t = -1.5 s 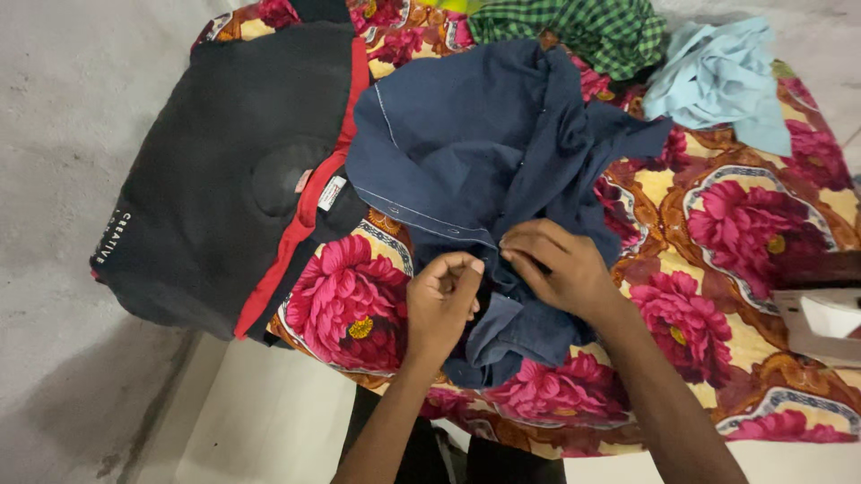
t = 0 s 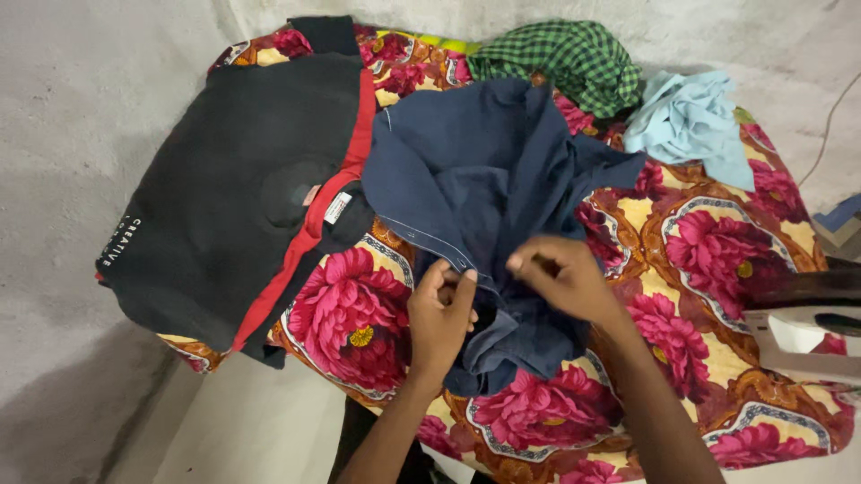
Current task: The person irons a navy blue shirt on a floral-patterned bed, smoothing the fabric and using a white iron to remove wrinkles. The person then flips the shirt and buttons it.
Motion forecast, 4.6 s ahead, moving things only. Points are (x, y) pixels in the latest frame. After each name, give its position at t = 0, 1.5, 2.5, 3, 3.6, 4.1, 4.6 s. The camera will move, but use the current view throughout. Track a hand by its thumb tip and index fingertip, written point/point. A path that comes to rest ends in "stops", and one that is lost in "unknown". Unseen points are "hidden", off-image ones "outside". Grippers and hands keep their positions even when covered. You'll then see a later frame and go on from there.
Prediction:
left hand: (474, 275)/(470, 269) (479, 278)/(462, 253) (482, 278)/(478, 260) (477, 283)/(481, 268) (481, 279)/(483, 271) (484, 281)/(486, 271) (475, 274)/(480, 275)
right hand: (514, 264)/(515, 263) (505, 251)/(498, 234) (498, 272)/(493, 260) (497, 271)/(492, 258) (500, 273)/(495, 260) stops

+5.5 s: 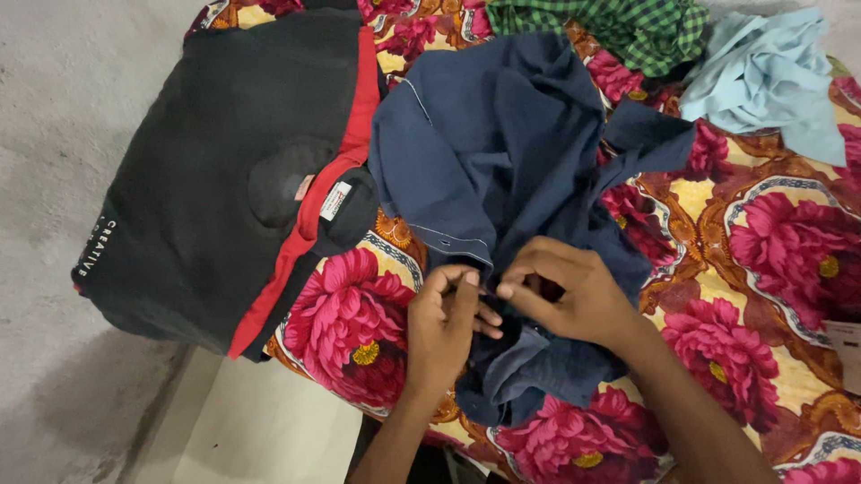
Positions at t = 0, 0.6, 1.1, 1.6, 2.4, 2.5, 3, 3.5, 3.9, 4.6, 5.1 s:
left hand: (473, 278)/(482, 278) (488, 292)/(492, 295) (493, 283)/(469, 247) (470, 261)/(429, 228) (490, 189)/(487, 155) (485, 190)/(489, 165) (487, 183)/(493, 176) (497, 188)/(496, 176) (499, 189)/(501, 174) (505, 198)/(503, 181) (510, 193)/(506, 173)
right hand: (506, 290)/(512, 282) (525, 256)/(518, 234) (525, 253)/(537, 233) (527, 261)/(526, 243) (505, 181)/(508, 163) (508, 187)/(509, 169) (514, 190)/(515, 175) (516, 188)/(516, 175) (519, 182)/(521, 171) (518, 192)/(515, 183) (521, 193)/(509, 169)

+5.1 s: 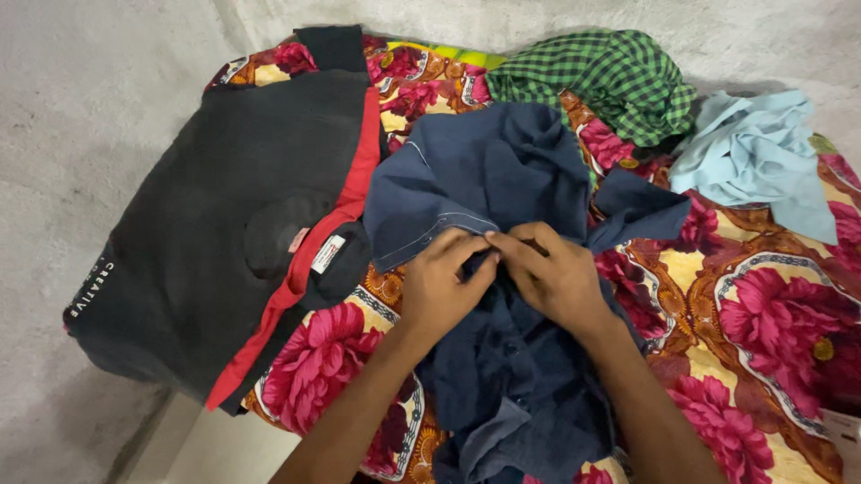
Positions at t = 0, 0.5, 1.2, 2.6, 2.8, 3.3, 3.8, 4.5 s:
navy blue shirt: (498, 280) (493, 279) (502, 276) (517, 290) stops
left hand: (493, 257)/(489, 237) (483, 250)/(479, 236) (480, 266)/(477, 226) (498, 290)/(495, 236) (499, 289)/(493, 244) (492, 279)/(476, 248) (453, 250)/(445, 232) (460, 236)/(462, 221)
right hand: (504, 256)/(492, 234) (498, 248)/(498, 238) (519, 234)/(522, 223) (553, 264)/(547, 246) (546, 232)/(552, 217) (534, 225)/(534, 226) (588, 214)/(570, 208) (574, 210)/(566, 221)

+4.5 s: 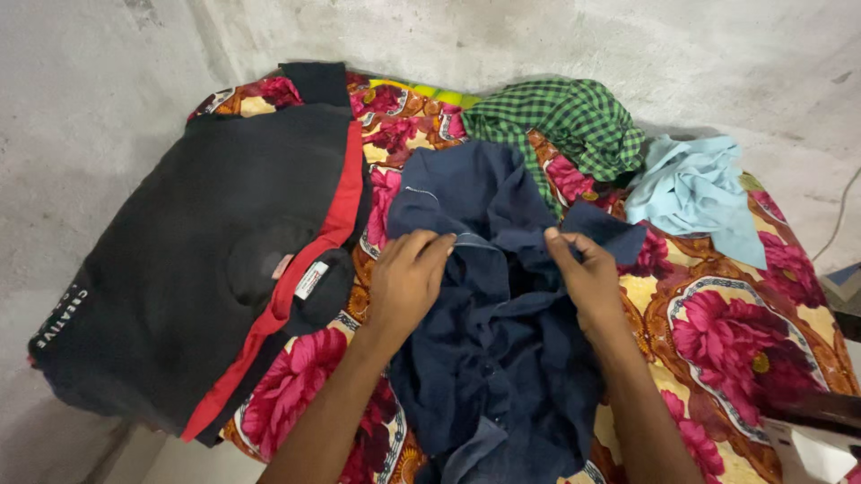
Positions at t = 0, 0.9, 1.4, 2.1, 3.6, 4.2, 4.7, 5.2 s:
navy blue shirt: (495, 307) (485, 305) (486, 306) (485, 306) (488, 314) stops
left hand: (447, 254)/(450, 239) (476, 255)/(457, 271) (477, 259)/(477, 258) (476, 260)/(476, 264) (462, 304)/(464, 281) (463, 278)/(461, 266) (461, 278)/(460, 268) (463, 288)/(464, 272)
right hand: (551, 234)/(543, 244) (507, 258)/(503, 256) (509, 255)/(517, 287) (500, 262)/(500, 260) (481, 268)/(482, 256) (477, 281)/(474, 268) (474, 283)/(474, 273) (479, 281)/(479, 278)

